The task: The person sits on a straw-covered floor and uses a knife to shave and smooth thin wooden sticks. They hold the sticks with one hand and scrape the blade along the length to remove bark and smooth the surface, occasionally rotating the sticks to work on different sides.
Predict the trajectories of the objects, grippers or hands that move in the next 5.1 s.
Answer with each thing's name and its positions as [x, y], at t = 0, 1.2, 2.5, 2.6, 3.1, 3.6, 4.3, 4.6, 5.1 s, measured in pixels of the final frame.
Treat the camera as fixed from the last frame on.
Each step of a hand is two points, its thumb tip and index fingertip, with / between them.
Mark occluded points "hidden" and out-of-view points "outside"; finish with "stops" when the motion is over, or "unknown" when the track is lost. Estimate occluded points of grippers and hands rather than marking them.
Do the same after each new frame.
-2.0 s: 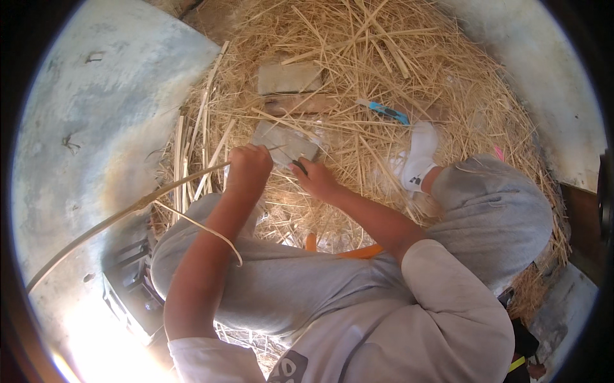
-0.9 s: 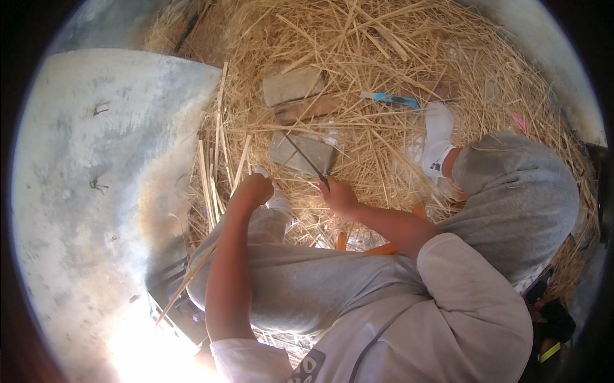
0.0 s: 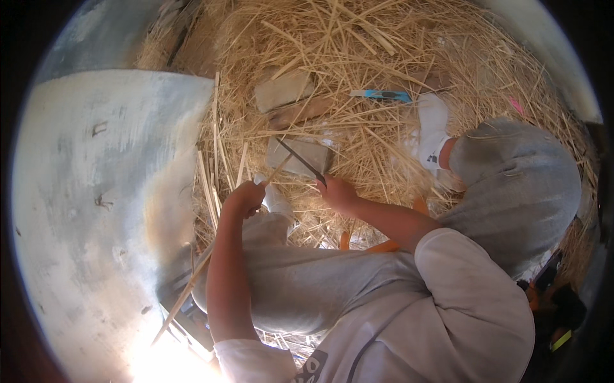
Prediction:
thin bamboo stick: [211, 249] [150, 256] [125, 282] [132, 267] [139, 270] [128, 280] [145, 287] stops
black kitchen knife: [306, 164] hidden outside outside [180, 116] [245, 204] [248, 203] [291, 183] [263, 211]
left hand: [263, 184]/[258, 204] [145, 157]/[144, 159] [87, 297]/[84, 280] [89, 286]/[88, 270] [87, 291]/[104, 270] [89, 310]/[116, 278] [98, 326]/[128, 299] [103, 331]/[129, 301] [94, 321]/[121, 297]

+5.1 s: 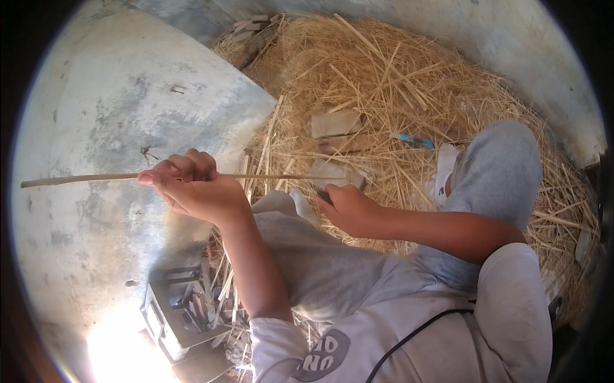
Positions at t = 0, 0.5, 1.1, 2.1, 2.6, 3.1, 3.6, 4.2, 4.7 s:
thin bamboo stick: [221, 176] [235, 172] [225, 175] [242, 177] [262, 171] [264, 163] [264, 174] [261, 191] [262, 187]
black kitchen knife: [317, 190] [319, 178] [326, 186] [343, 188] [352, 195] [361, 193] [367, 205] [357, 196] [360, 193]
left hand: [136, 179]/[180, 182] [139, 183]/[186, 185] [142, 176]/[185, 178] [128, 194]/[176, 197] [124, 182]/[176, 187] [116, 173]/[172, 161] [115, 205]/[172, 185] [115, 228]/[163, 210] [113, 223]/[162, 207]
right hand: [319, 203]/[332, 205] [323, 198]/[335, 202] [327, 196]/[337, 203] [359, 211]/[365, 214] [369, 216]/[375, 219] stops

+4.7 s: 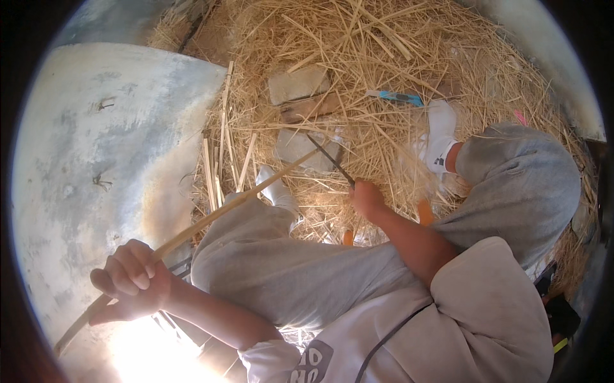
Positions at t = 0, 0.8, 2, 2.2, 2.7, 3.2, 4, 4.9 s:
thin bamboo stick: [209, 218] [206, 218] [206, 217] [205, 216] [190, 218] [168, 232] [159, 228] [145, 199]
black kitchen knife: [336, 164] [338, 165] [328, 167] [330, 164] [342, 174] [343, 176] [343, 177] [338, 188]
blue utility cutter: [397, 97] [397, 97] [397, 97] [397, 97] [397, 97] [397, 97] [397, 97] [385, 96]
left hand: [93, 330]/[119, 298] [90, 324]/[115, 292] [82, 308]/[110, 278] [84, 307]/[110, 276] [86, 298]/[114, 282] [87, 294]/[117, 281] [82, 283]/[111, 270] [153, 162]/[166, 157]
right hand: [349, 190]/[356, 190] [352, 192]/[357, 191] [344, 188]/[349, 192] [345, 187]/[350, 191] [347, 188]/[352, 190] [348, 189]/[353, 191] [346, 191]/[351, 191] [395, 106]/[390, 91]

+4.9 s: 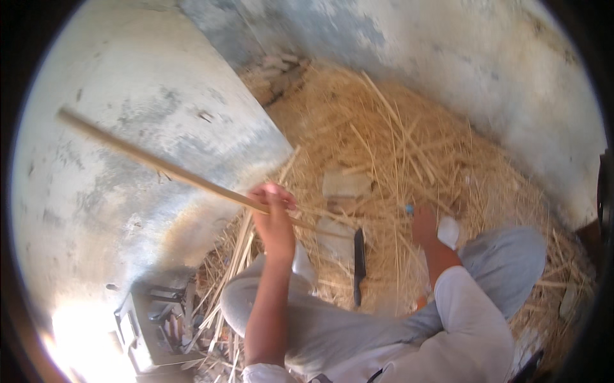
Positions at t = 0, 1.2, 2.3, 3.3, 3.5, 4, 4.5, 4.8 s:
thin bamboo stick: [245, 201] [338, 140] [384, 197] [359, 187] [362, 175] [363, 162] [366, 165] [322, 188]
blue utility cutter: [412, 209] [438, 128] [455, 106] [390, 148] [392, 135] [403, 142] [404, 177] [403, 190]
left hand: [273, 181]/[276, 185] [332, 155]/[364, 162] [378, 212]/[379, 234] [353, 221]/[354, 246] [353, 219]/[354, 242] [353, 208]/[352, 234] [354, 204]/[359, 225] [318, 206]/[326, 192]
right hand: [417, 219]/[417, 206] [427, 113]/[416, 119] [449, 87]/[442, 94] [384, 152]/[397, 146] [384, 142]/[398, 133] [386, 123]/[390, 140] [387, 133]/[402, 148] [399, 196]/[412, 198]

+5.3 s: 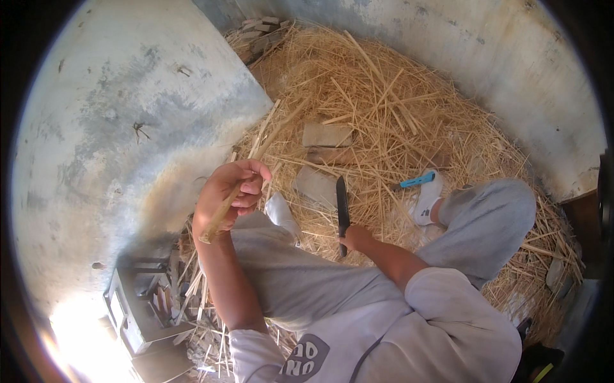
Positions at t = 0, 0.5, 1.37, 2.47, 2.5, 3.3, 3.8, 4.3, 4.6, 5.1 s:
thin bamboo stick: [240, 186] [207, 172] [268, 196] [306, 203] [310, 201] [308, 196] [334, 166] [284, 193] [295, 189] [283, 192]
black kitchen knife: [342, 216] [347, 211] [342, 146] [314, 182] [311, 185] [320, 203] [348, 156] [333, 191] [340, 188] [314, 182]
left hand: [244, 164]/[262, 175] [152, 196]/[220, 170] [196, 229]/[204, 256] [250, 337]/[241, 339] [255, 328]/[241, 333] [290, 267]/[259, 287] [280, 229]/[273, 244] [84, 341]/[128, 282] [114, 334]/[167, 293] [140, 360]/[173, 308]
right hand: [342, 241]/[352, 236] [345, 223]/[351, 228] [332, 176]/[337, 182] [320, 223]/[327, 220] [321, 223]/[327, 220] [328, 206]/[333, 205] [337, 192]/[341, 197] [321, 229]/[332, 231] [323, 225]/[332, 235] [314, 225]/[322, 224]

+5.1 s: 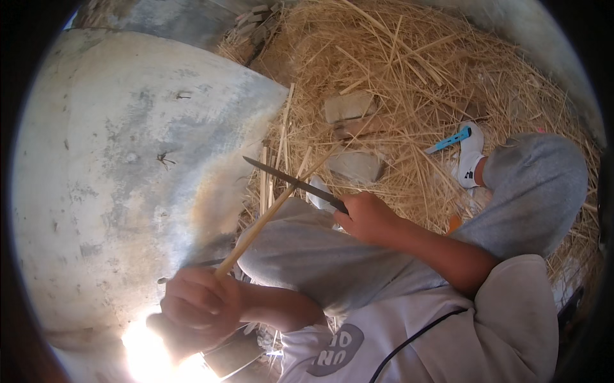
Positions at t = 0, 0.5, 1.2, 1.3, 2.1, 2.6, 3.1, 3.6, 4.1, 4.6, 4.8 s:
thin bamboo stick: [273, 208] [267, 217] [282, 205] [277, 207] [282, 211] [288, 219] [280, 214] [277, 219] [287, 209] [280, 209] [289, 214]
black kitchen knife: [307, 188] [277, 210] [322, 170] [296, 196] [327, 203] [334, 206] [310, 213] [278, 186] [326, 195] [291, 173] [310, 212]
left hand: [168, 364]/[188, 328] [193, 380]/[183, 321] [185, 364]/[182, 319] [185, 360]/[182, 318] [185, 366]/[210, 339] [200, 332]/[221, 330] [180, 307]/[201, 320] [180, 304]/[200, 317] [178, 294]/[187, 307] [176, 303]/[186, 313] [178, 304]/[187, 311]
right hand: [337, 216]/[348, 213] [324, 228]/[328, 214] [341, 203]/[347, 200] [334, 215]/[335, 201] [327, 213]/[338, 225] [329, 221]/[340, 222] [318, 227]/[338, 233] [320, 229]/[335, 229] [333, 208]/[342, 215] [315, 204]/[328, 212] [325, 217]/[337, 223]

